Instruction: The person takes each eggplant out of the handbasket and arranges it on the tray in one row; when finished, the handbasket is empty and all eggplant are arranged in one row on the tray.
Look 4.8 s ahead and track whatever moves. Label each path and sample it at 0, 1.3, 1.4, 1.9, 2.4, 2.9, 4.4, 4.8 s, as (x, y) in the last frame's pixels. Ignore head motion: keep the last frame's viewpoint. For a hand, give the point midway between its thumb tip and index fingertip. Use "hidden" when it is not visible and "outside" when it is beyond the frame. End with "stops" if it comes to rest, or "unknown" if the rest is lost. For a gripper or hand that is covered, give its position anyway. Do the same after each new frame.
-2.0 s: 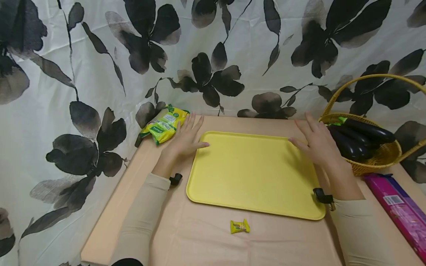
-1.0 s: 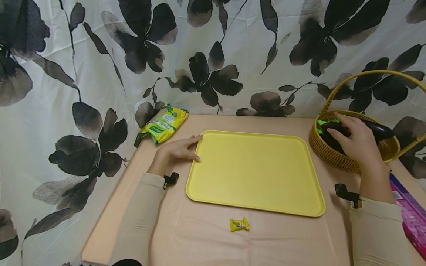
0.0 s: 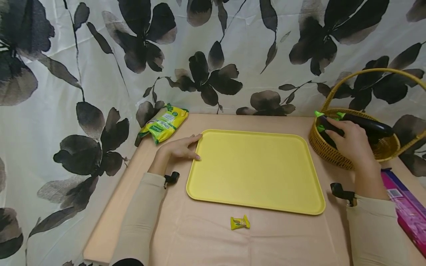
dark purple eggplant: (332, 127) (289, 130) (286, 129) (263, 131) (234, 143) (221, 149) (203, 154) (199, 154)
left hand: (200, 146) (201, 148) (201, 148) (197, 148) (196, 150) stops
right hand: (328, 123) (285, 120) (282, 120) (256, 124) (225, 140) (212, 146) (203, 144) (222, 134)

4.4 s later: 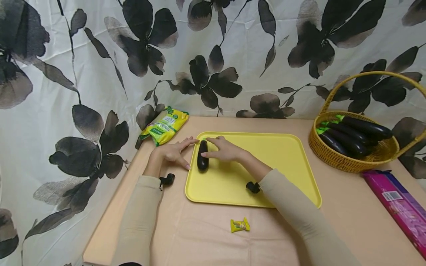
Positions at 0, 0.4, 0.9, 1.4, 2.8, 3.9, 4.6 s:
dark purple eggplant: (367, 128) (367, 128) (367, 128) (367, 128) (367, 128) (362, 124) (355, 116)
right hand: (203, 146) (222, 136) (265, 122) (299, 114) (341, 118) (356, 118) (348, 111)

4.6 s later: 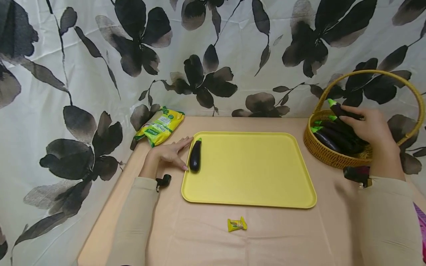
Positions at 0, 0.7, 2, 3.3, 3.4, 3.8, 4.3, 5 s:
dark purple eggplant: (348, 115) (302, 128) (266, 137) (227, 156) (225, 158) (222, 155) (215, 154) (209, 155)
right hand: (341, 109) (300, 118) (262, 131) (221, 154) (219, 155) (214, 153) (208, 151) (206, 150)

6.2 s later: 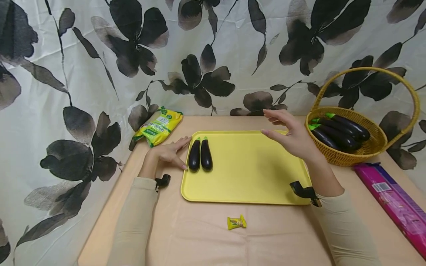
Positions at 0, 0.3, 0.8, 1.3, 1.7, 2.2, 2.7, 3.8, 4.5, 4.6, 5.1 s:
dark purple eggplant: (339, 136) (339, 136) (339, 136) (339, 136) (339, 136) (332, 130) (333, 130) (325, 124) (282, 130) (277, 132) (254, 142)
right hand: (263, 122) (274, 117) (291, 111) (319, 111) (329, 116) (331, 125) (332, 128) (325, 117) (283, 122) (276, 124) (253, 136)

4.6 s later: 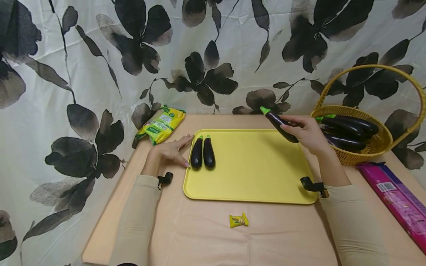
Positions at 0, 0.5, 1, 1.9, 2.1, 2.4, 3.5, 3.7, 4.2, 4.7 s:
dark purple eggplant: (282, 126) (258, 137) (247, 142) (238, 151) (235, 151) (232, 152) (223, 153) (222, 154) stops
right hand: (280, 120) (256, 133) (244, 139) (233, 150) (230, 150) (226, 150) (217, 153) (216, 153) (222, 145) (252, 122)

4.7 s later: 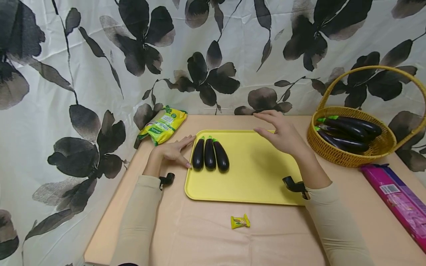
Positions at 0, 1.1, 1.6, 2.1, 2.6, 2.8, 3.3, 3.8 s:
dark purple eggplant: (347, 144) (347, 144) (347, 144) (347, 144) (338, 136) (338, 137) (337, 135) (339, 130)
right hand: (254, 123) (307, 110) (324, 118) (333, 128) (330, 132) stops

